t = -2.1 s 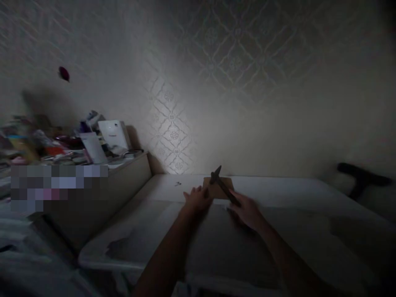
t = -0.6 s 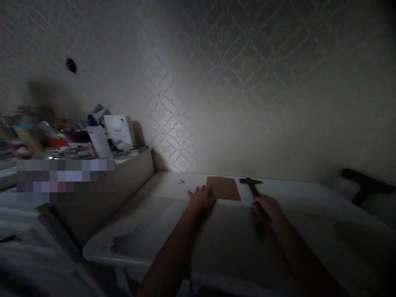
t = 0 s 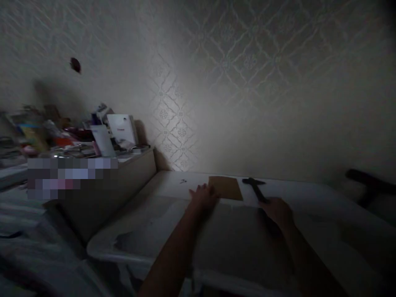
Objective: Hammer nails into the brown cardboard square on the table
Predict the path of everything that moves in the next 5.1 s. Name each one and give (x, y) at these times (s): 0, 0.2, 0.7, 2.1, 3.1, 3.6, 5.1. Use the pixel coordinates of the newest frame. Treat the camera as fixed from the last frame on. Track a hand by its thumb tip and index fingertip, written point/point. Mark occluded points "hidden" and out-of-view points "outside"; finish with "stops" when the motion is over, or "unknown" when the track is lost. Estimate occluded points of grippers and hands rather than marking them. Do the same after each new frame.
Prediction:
hammer with dark head: (259, 195) (260, 194) (260, 195) (267, 199) stops
brown cardboard square: (225, 187) (225, 187) (224, 187) (223, 187) (217, 195) (216, 195) (219, 196)
left hand: (219, 194)/(214, 188) (213, 189)/(209, 187) (200, 186)/(194, 182) (188, 187)/(191, 184) (204, 183)/(205, 179) (212, 190)/(209, 187) (211, 194)/(210, 190)
right hand: (260, 202)/(259, 203) (259, 202)/(259, 202) (261, 203)/(260, 203) (230, 209)/(229, 197) (226, 212)/(222, 205) (227, 212)/(222, 205) (249, 195)/(248, 189)

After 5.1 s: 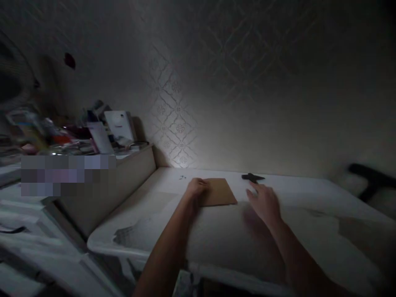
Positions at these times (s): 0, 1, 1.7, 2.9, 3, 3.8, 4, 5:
hammer with dark head: (258, 187) (255, 188) (229, 182) (228, 183) stops
brown cardboard square: (218, 191) (216, 191) (212, 183) (215, 185) stops
left hand: (210, 190)/(209, 186) (210, 204)/(201, 185) (208, 193)/(202, 183) unknown
right hand: (247, 191)/(247, 184) (247, 195)/(244, 190) (236, 201)/(229, 184) (232, 202)/(226, 185) stops

